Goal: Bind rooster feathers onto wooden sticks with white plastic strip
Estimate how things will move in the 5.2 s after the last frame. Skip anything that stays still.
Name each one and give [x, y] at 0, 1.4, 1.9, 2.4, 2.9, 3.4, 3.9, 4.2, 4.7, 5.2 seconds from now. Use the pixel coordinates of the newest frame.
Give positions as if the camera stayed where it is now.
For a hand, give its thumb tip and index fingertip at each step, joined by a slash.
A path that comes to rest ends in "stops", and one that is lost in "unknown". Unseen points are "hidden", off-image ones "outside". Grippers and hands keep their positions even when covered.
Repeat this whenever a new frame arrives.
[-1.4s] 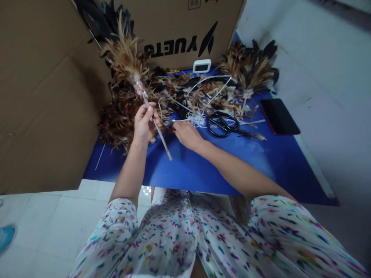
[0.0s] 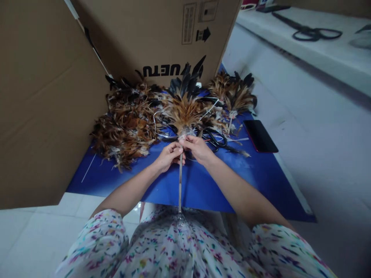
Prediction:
wooden stick with bound feathers: [183, 131] [187, 144] [187, 142] [188, 132] [186, 140] [180, 135] [179, 138] [180, 140] [181, 138] [182, 138]
white plastic strip: [189, 153] hidden hidden hidden [197, 162] [195, 161] hidden hidden hidden hidden
small golden-brown feather tuft: hidden hidden [150, 136] [167, 141] [198, 138] [207, 138] [185, 139] [185, 138] [188, 138] [193, 143]
left hand: [185, 149]/[182, 150] [186, 149]/[185, 154] [187, 150]/[184, 159] [188, 152]/[187, 153] [188, 152]/[186, 149] [177, 141]/[180, 145] [179, 141]/[177, 142] [181, 143]/[179, 144] [182, 144]/[179, 145] [186, 148]/[183, 146]
right hand: [179, 142]/[182, 144] [158, 147]/[156, 147] [155, 140]/[156, 143] [179, 148]/[180, 147] [199, 150]/[206, 145] [192, 152]/[196, 145] [172, 157]/[180, 154] [172, 154]/[181, 155] [173, 153]/[182, 153] [176, 150]/[183, 144]

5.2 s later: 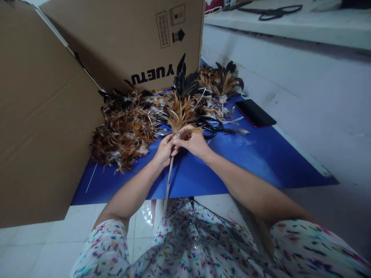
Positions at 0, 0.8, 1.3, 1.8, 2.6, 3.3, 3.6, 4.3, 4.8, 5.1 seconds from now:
wooden stick with bound feathers: [177, 128] [180, 128] [181, 128] [180, 130] [181, 136] [178, 134] [180, 132] [181, 132] [182, 123] [180, 136]
white plastic strip: hidden hidden hidden [191, 147] [206, 145] [205, 145] [207, 143] [207, 142] [199, 145] [195, 147]
tan feather tuft: hidden hidden hidden hidden hidden hidden hidden [134, 129] [142, 124] [147, 123]
left hand: [182, 136]/[179, 137] [183, 137]/[182, 138] [185, 138]/[183, 139] [183, 136]/[180, 141] [179, 141]/[180, 140] [182, 137]/[179, 139] [181, 139]/[179, 142] [183, 139]/[181, 142] [183, 138]/[182, 142] [182, 137]/[184, 143]
right hand: [173, 141]/[179, 135] [177, 135]/[177, 136] [178, 134]/[179, 136] [184, 125]/[185, 129] [146, 140]/[141, 142] [144, 138]/[139, 133] [143, 137]/[138, 131] [139, 135]/[142, 137] [149, 129]/[151, 134] [154, 126]/[153, 131]

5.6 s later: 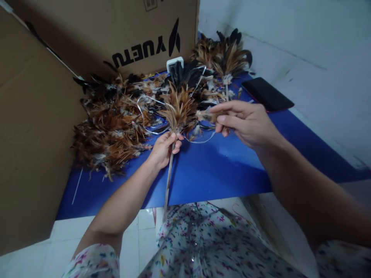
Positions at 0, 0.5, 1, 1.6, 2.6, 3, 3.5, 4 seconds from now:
tan feather tuft: [210, 117] [219, 117] [226, 108] [208, 125] [212, 104] [191, 115] [190, 119] [189, 122]
right hand: [213, 119]/[208, 112] [217, 120]/[209, 110] [219, 107]/[215, 108] [209, 125]/[217, 128] [200, 124]/[210, 122] [178, 127]/[185, 127] [179, 132]/[184, 132] [178, 137]/[182, 132]

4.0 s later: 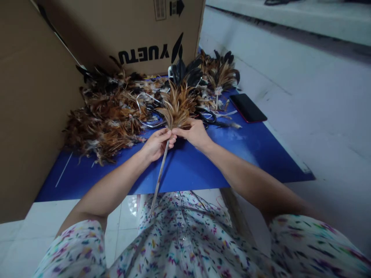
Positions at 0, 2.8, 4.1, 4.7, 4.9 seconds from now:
brown feather tuft with grey base: hidden [124, 129] [189, 118] [188, 122] [188, 122]
right hand: [171, 131]/[175, 128] [142, 136]/[139, 131] [179, 131]/[180, 134] [177, 134]/[178, 133] [175, 136]/[179, 135]

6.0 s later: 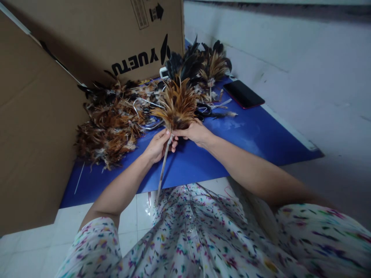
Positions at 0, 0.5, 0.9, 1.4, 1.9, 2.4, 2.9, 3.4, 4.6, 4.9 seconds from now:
left hand: [174, 130]/[174, 136] [175, 131]/[170, 135] [174, 131]/[170, 133] [170, 131]/[168, 132] [169, 131]/[167, 132] [169, 131]/[167, 131] [171, 132]/[170, 132] [169, 130]/[170, 133] [171, 132]/[172, 133] [168, 131]/[168, 132]
right hand: [168, 132]/[174, 130] [169, 132]/[172, 129] [170, 131]/[176, 129] [170, 129]/[178, 127] [178, 125]/[180, 123] [179, 126]/[178, 121] [173, 128]/[181, 116] [171, 128]/[181, 115] [172, 129]/[181, 116] [174, 126]/[185, 112]

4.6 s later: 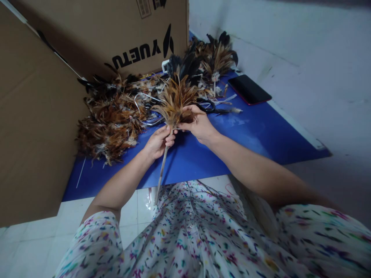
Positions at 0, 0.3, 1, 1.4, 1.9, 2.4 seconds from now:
wooden stick with bound feathers: [172, 123] [170, 121] [167, 115] [168, 109] [171, 112] [169, 116]
left hand: [172, 128]/[173, 129] [169, 127]/[170, 128] [170, 122]/[170, 130] [171, 123]/[171, 129] [167, 120]/[177, 128] [168, 125]/[178, 131]
right hand: [173, 125]/[183, 112] [176, 121]/[188, 108] [151, 117]/[161, 126] [158, 107]/[160, 118] [161, 106]/[156, 125] [159, 111]/[154, 130]

